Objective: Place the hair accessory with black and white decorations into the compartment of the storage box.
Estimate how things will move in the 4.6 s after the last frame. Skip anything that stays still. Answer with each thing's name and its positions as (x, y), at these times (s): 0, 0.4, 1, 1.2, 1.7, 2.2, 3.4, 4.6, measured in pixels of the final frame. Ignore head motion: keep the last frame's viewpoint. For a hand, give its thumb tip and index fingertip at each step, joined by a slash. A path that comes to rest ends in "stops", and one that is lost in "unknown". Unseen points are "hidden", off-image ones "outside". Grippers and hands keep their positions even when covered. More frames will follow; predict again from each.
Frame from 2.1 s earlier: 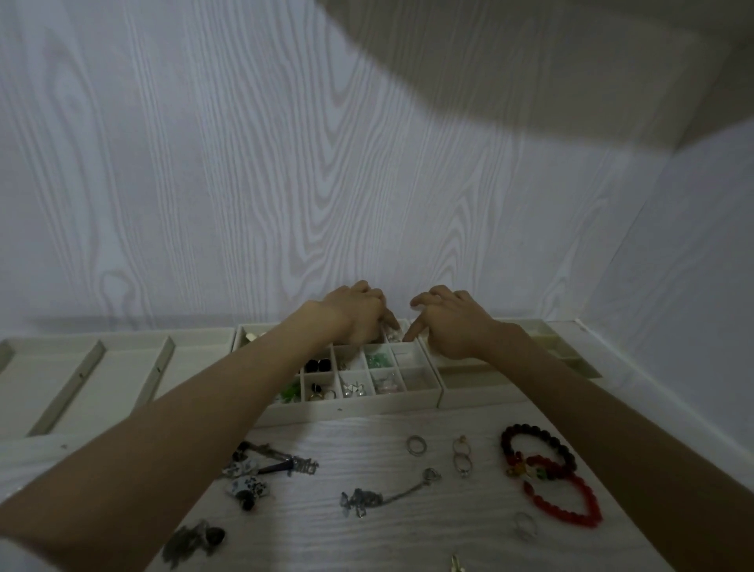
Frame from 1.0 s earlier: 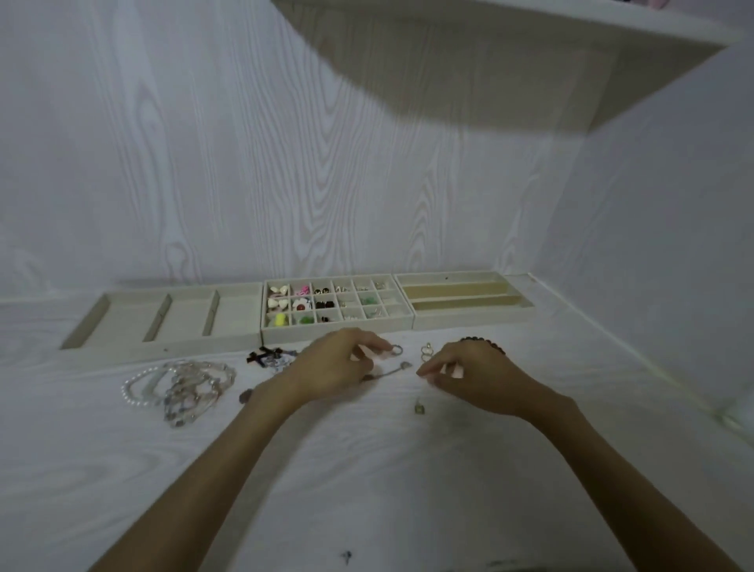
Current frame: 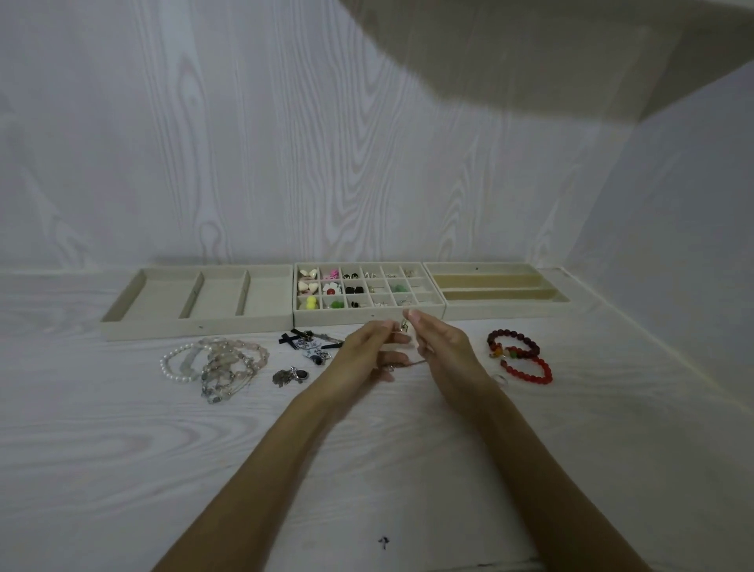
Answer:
small gold lock-shaped accessory: (404, 324) (408, 321) (408, 336) (406, 327) (390, 265) (383, 285) (376, 288) (376, 288)
left hand: (390, 322)/(407, 330) (401, 323)/(409, 324) (404, 334)/(411, 327) (404, 327)/(413, 319) (368, 280)/(371, 268) (312, 313)/(300, 271) (354, 279)/(360, 251) (365, 273)/(379, 270)
right hand: (405, 312)/(391, 310) (408, 314)/(396, 312) (410, 327)/(410, 312) (411, 322)/(411, 311) (388, 261)/(385, 261) (381, 275)/(381, 280) (405, 260)/(382, 271) (414, 275)/(380, 280)

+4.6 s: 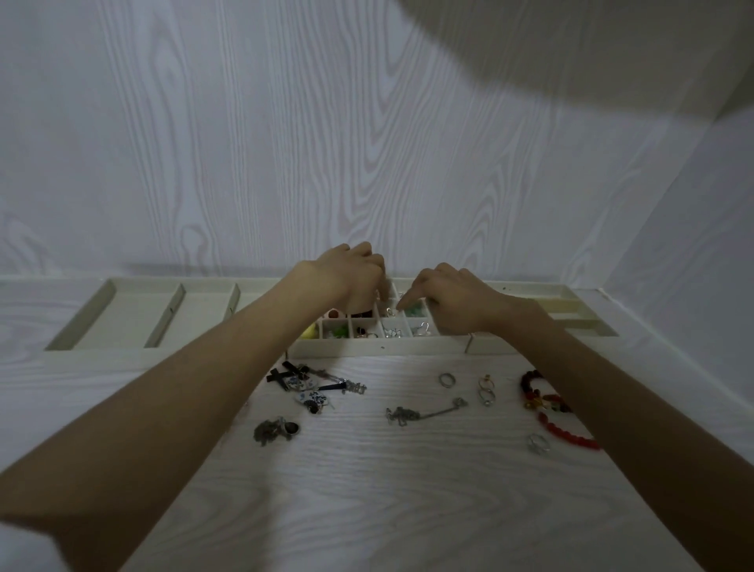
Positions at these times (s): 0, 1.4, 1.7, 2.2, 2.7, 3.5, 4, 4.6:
black and white dangling accessory: (309, 382) (309, 382) (309, 382) (287, 389) (321, 373) (428, 292) (450, 284) (444, 299)
left hand: (376, 295)/(392, 291) (253, 390)/(273, 380) (257, 386)/(286, 361) (228, 377)/(258, 362) (319, 391)/(345, 318) (418, 277)/(422, 289) (442, 270)/(446, 273) (434, 282)/(436, 280)
right hand: (435, 300)/(393, 303) (286, 435)/(277, 417) (336, 357)/(317, 354) (282, 383)/(272, 381) (310, 307)/(313, 299) (449, 302)/(439, 296) (455, 280)/(447, 282) (443, 298)/(442, 297)

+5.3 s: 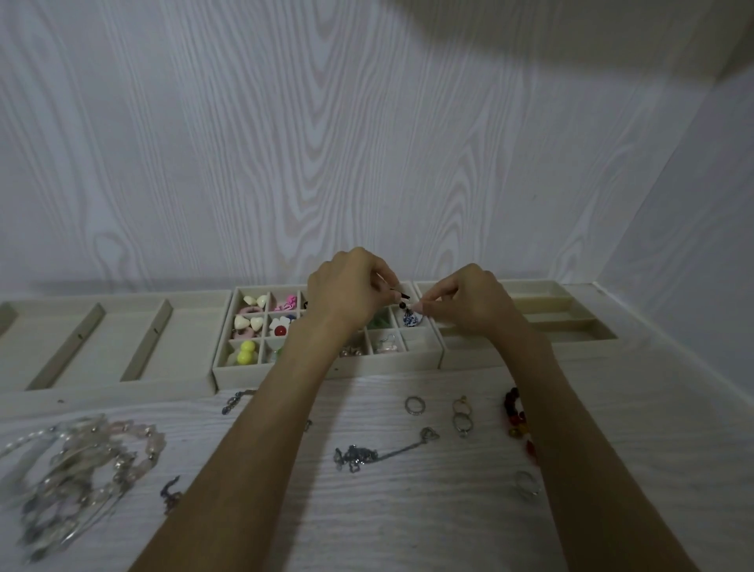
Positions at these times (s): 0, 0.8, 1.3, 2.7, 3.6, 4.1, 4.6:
black and white dangling accessory: hidden hidden hidden (221, 518) (237, 457) (380, 364) (437, 255)
left hand: (401, 292)/(397, 284) (410, 307)/(407, 303) (384, 308)/(409, 312) (202, 457)/(242, 463) (188, 391)/(258, 393) (359, 368)/(372, 358) (434, 236)/(440, 235)
right hand: (411, 305)/(416, 307) (442, 302)/(407, 302) (438, 305)/(406, 312) outside/(222, 518) (237, 444)/(253, 451) (444, 300)/(368, 329) (438, 241)/(390, 276)

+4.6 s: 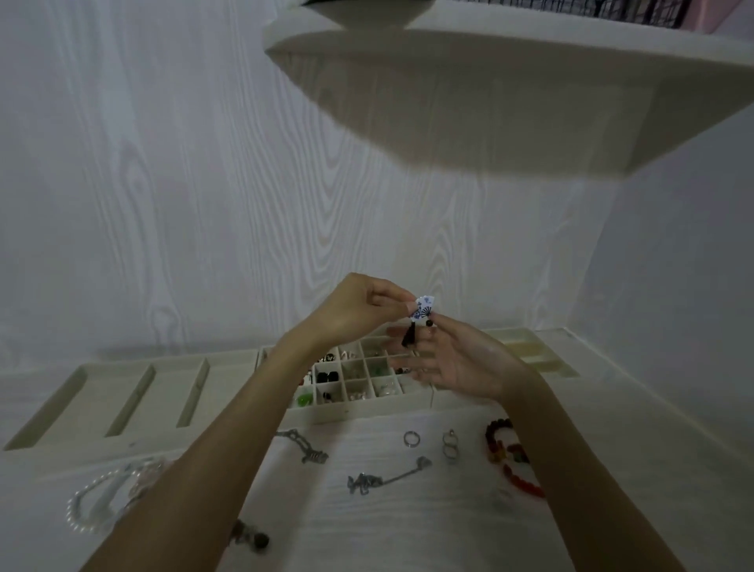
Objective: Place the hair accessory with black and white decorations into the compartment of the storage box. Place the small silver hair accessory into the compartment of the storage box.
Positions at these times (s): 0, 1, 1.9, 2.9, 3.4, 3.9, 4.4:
black and white dangling accessory: (419, 316) (403, 351) (405, 366) stops
small pale silver ring: (503, 500) (503, 500) (503, 500) (503, 500) (503, 500) (497, 500) (476, 477)
left hand: (415, 304)/(420, 302) (398, 350)/(400, 349) (400, 355)/(391, 350) (382, 368)/(403, 366) (315, 414)/(349, 407) (345, 482)/(358, 461) (329, 465)/(351, 456)
right hand: (419, 306)/(385, 334) (412, 359)/(409, 351) (427, 356)/(402, 345) (429, 358)/(402, 351) (508, 391)/(484, 388) (487, 501)/(487, 481) (471, 479)/(500, 513)

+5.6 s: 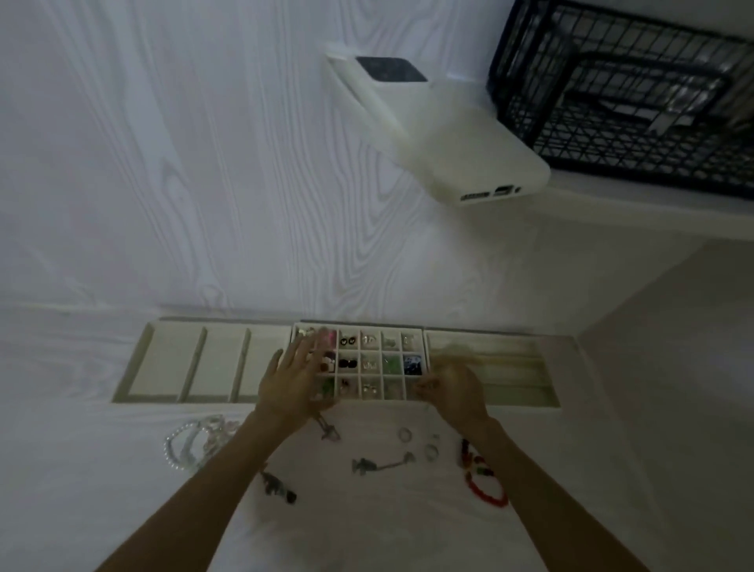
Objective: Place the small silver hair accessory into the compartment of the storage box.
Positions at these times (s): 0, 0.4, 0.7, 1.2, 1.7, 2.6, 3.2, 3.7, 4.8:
small gold ring: (434, 440) (434, 440) (434, 440) (434, 440) (434, 440) (431, 439) (437, 421) (428, 367) (421, 383)
left hand: (343, 391)/(319, 331) (317, 397)/(277, 344) (313, 395)/(289, 343) (316, 395)/(296, 346) (394, 441)/(400, 427) (409, 410)/(419, 379) (418, 418)/(417, 408) (418, 371)/(419, 367) (424, 384)/(423, 375)
right hand: (415, 389)/(416, 388) (416, 383)/(416, 386) (418, 381)/(422, 386) (419, 377)/(421, 384) (435, 386)/(431, 390) (439, 436)/(429, 440) (437, 428)/(436, 421) (442, 371)/(438, 363) (467, 415)/(457, 413)

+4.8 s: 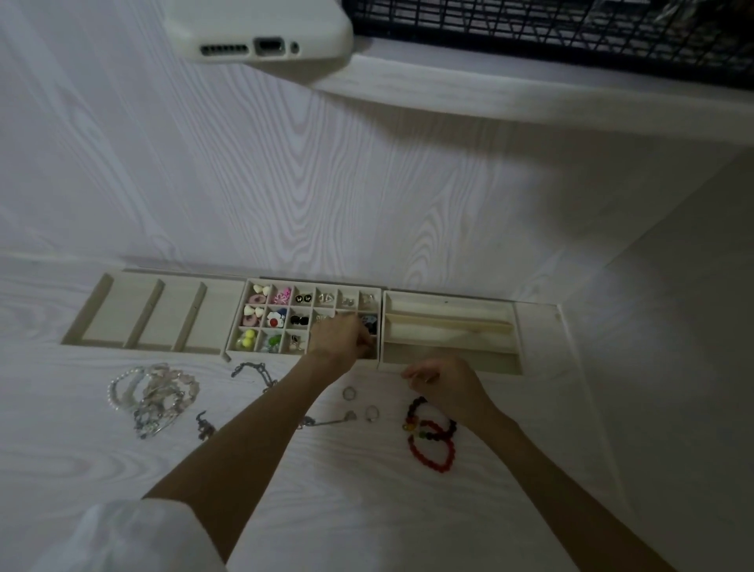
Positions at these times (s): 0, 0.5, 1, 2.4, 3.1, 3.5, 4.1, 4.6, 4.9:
thin silver ring: (371, 414) (372, 412) (365, 380) (371, 342) (365, 348) (365, 348) (365, 348) (365, 348) hidden
dark silver ring: (349, 393) (349, 393) (349, 393) (349, 393) (349, 393) (351, 395) (352, 406) (362, 401) (357, 344)
left hand: (372, 344)/(374, 336) (337, 384)/(341, 372) (356, 382)/(357, 373) (370, 334)/(370, 328) (334, 342)/(344, 336) (322, 389)/(327, 384) (339, 401)/(344, 395) (366, 401)/(360, 401) (353, 338)/(351, 336)
right hand: (412, 377)/(403, 375) (372, 408)/(366, 397) (366, 386)/(365, 378) (424, 379)/(410, 373) (377, 383)/(361, 375) (350, 394)/(348, 400) (355, 398)/(355, 399) (367, 396)/(365, 403) (390, 368)/(376, 362)

